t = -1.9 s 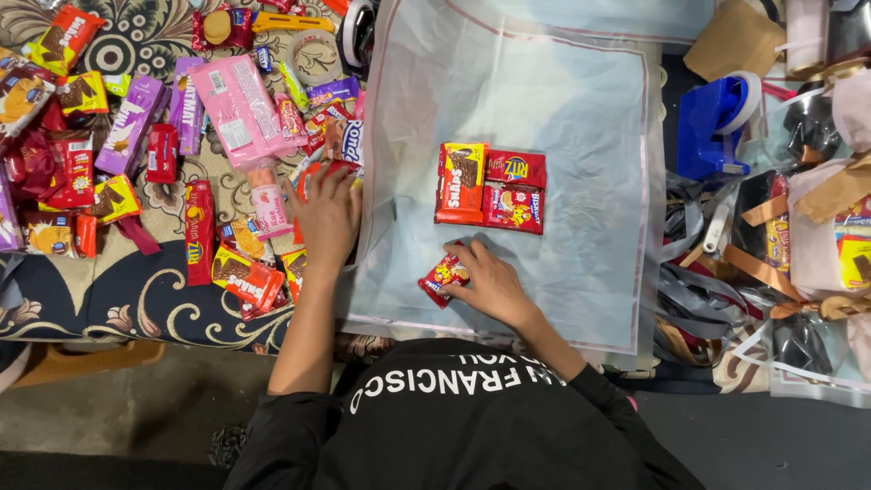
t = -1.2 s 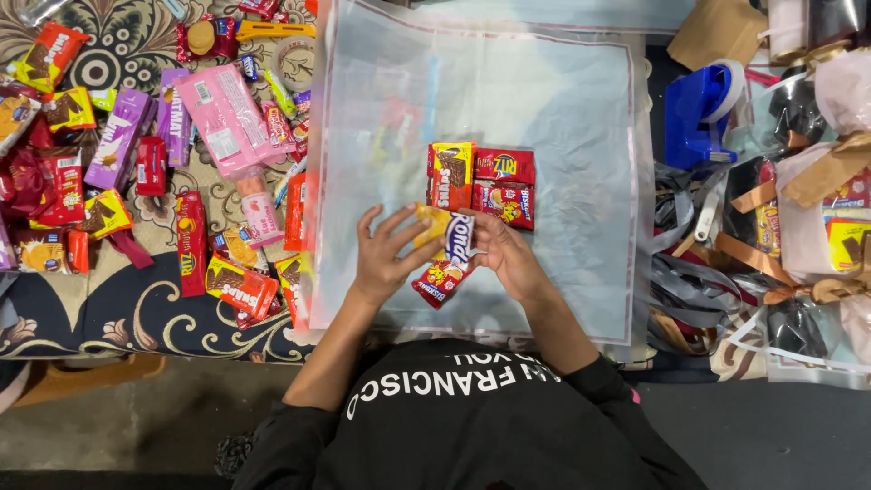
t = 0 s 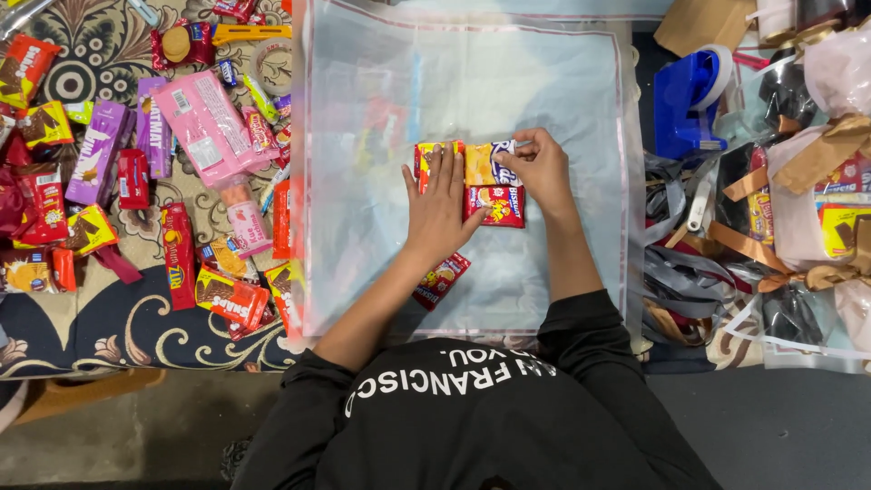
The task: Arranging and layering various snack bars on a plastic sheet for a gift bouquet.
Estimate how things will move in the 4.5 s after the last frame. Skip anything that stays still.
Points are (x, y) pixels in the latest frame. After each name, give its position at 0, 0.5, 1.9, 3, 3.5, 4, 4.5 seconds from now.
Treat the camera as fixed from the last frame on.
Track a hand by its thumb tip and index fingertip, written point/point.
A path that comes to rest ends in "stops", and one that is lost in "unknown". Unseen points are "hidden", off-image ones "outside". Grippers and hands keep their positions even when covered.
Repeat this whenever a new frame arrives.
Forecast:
left hand: (490, 208)/(463, 154) (490, 209)/(462, 154) (450, 180)/(442, 142) (391, 226)/(403, 215) (475, 222)/(481, 204) stops
right hand: (493, 158)/(514, 140) (500, 156)/(519, 136) (516, 151)/(518, 133) (431, 298)/(422, 277) (496, 181)/(496, 167) (489, 185)/(482, 175) (497, 181)/(491, 168)

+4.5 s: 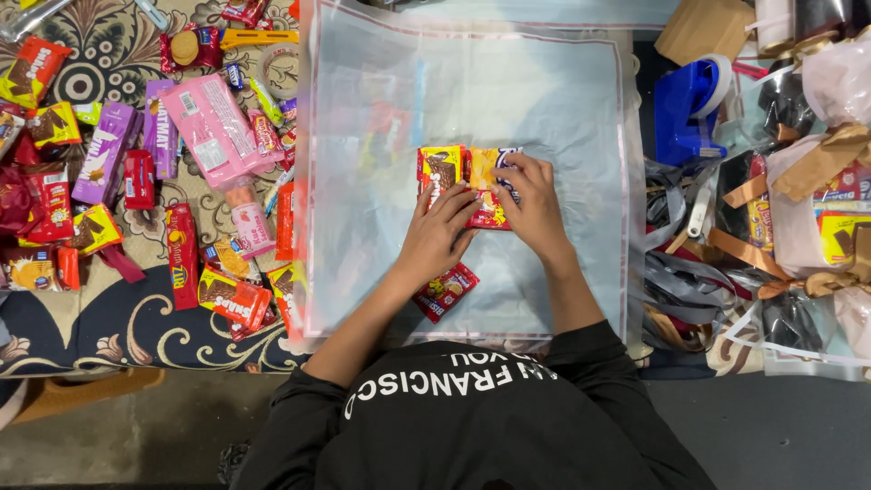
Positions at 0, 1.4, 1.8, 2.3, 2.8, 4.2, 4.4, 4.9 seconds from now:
small red biscuit packet: (446, 290) (446, 290) (446, 290) (446, 290) (433, 298) hidden hidden (280, 194)
slim pink snack bar: (264, 133) (264, 133) (264, 133) (264, 133) (264, 133) (264, 133) (258, 131) (367, 156)
left hand: (476, 230)/(484, 202) (476, 229)/(483, 203) (478, 232)/(483, 199) (439, 214)/(450, 192) (432, 290)/(431, 260) (269, 151)/(244, 159) (269, 151)/(255, 160) (352, 177)/(331, 179)
right hand: (497, 185)/(492, 172) (492, 192)/(487, 181) (492, 192)/(491, 178) (497, 216)/(494, 210) (442, 306)/(433, 282) (424, 288)/(425, 288) (425, 288)/(426, 288) (442, 272)/(435, 258)

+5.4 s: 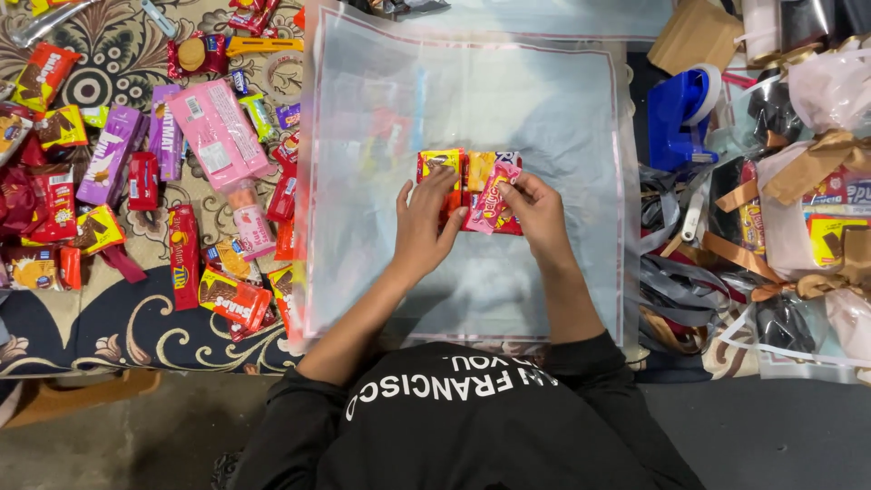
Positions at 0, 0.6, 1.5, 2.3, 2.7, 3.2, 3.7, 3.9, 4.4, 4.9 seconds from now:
slim pink snack bar: (493, 197) (474, 177) stops
left hand: (464, 207)/(459, 177) (473, 205)/(458, 166) (473, 209)/(457, 166) (479, 210)/(470, 167) (487, 198)/(488, 160) (485, 199)/(486, 160) (484, 200)/(487, 160) (483, 200)/(485, 161) (482, 191)/(483, 160) (419, 170)/(410, 143)
right hand: (500, 185)/(500, 178) (478, 166)/(491, 151) (474, 176)/(468, 156) (530, 152)/(529, 144) (506, 171)/(521, 158) (502, 171)/(512, 164) (509, 170)/(525, 150) (505, 173)/(509, 156) (515, 172)/(519, 155) (486, 202)/(486, 186)

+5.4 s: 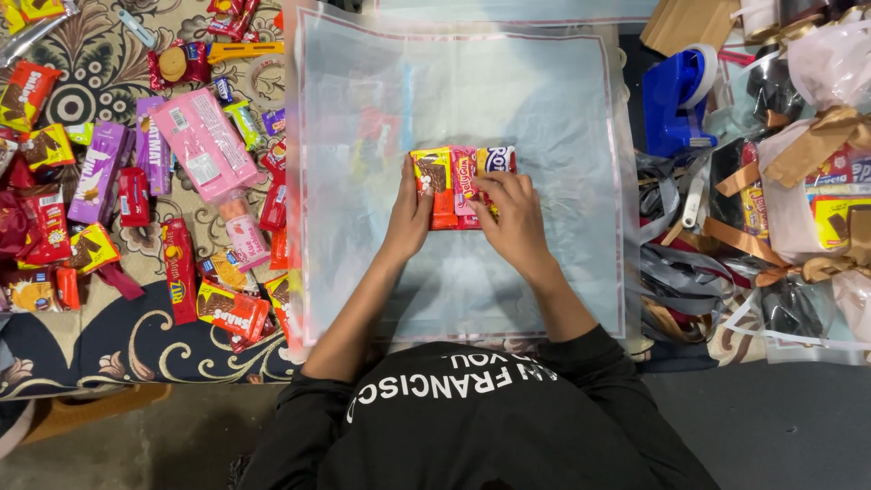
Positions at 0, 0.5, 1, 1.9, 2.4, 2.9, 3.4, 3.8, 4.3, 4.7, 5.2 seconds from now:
left hand: (430, 184)/(408, 152) (462, 188)/(452, 146) (574, 239)/(596, 223) (588, 242)/(604, 236) (573, 249)/(589, 242) (576, 252)/(590, 245) (573, 253)/(588, 246) (570, 253)/(585, 245) (572, 253)/(588, 246) (577, 255)/(595, 249) (671, 181)/(690, 166)
right hand: (472, 201)/(474, 184) (705, 151)/(701, 154) (706, 106)/(711, 117) (721, 137)/(724, 138) (732, 139)/(725, 136) (744, 137)/(752, 135) (735, 138)/(727, 144) (723, 169)/(712, 165) (785, 150)/(788, 158) (697, 115)/(703, 127) (732, 171)/(724, 186)

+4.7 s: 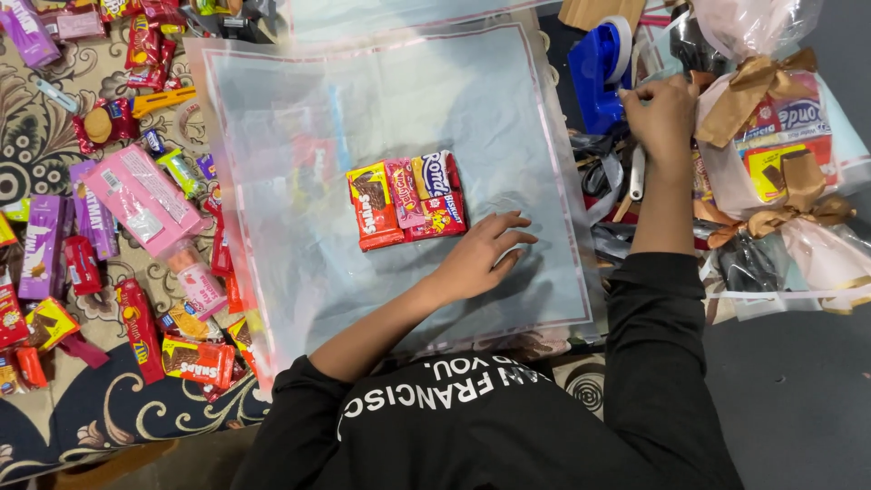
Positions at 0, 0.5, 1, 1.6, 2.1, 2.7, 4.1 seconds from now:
strip of clear tape: hidden (645, 126) (629, 138) (608, 140) (605, 140) (608, 142) (593, 199)
left hand: (518, 252)/(534, 243) (602, 161)/(616, 144) (604, 130)/(604, 109) (587, 153)/(575, 133) (582, 141)/(580, 142) (575, 132)/(567, 112) (604, 124)/(600, 123)
right hand: (621, 89)/(630, 100) (659, 142)/(655, 157) (643, 156)/(636, 166) (611, 159)/(606, 170) (608, 160)/(603, 171) (609, 160)/(606, 171) (590, 266)/(590, 271)

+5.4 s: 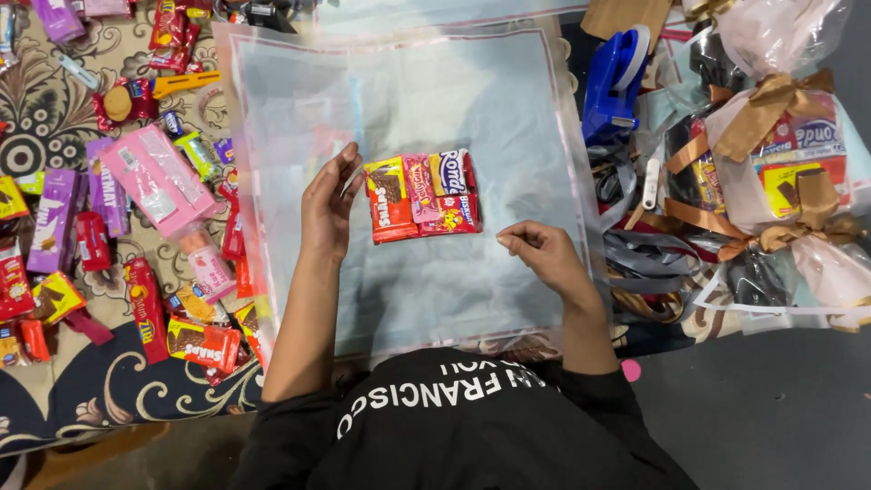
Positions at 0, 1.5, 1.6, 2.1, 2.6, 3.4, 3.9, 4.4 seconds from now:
strip of clear tape: (429, 199) (420, 210) (420, 210) (421, 208) (423, 203) (414, 174) (422, 175) (421, 179)
left hand: (335, 166)/(351, 151) (330, 231)/(342, 210) (332, 232)/(344, 212) (336, 235)/(346, 213) (336, 232)/(348, 210) (331, 201)/(341, 183) (361, 195)/(363, 190) (364, 194)/(368, 186)
right hand: (501, 237)/(499, 236) (497, 205)/(503, 197) (497, 204)/(504, 197) (497, 200)/(504, 194) (500, 193)/(507, 186) (491, 162)/(499, 155) (480, 174)/(483, 164) (480, 171)/(487, 166)

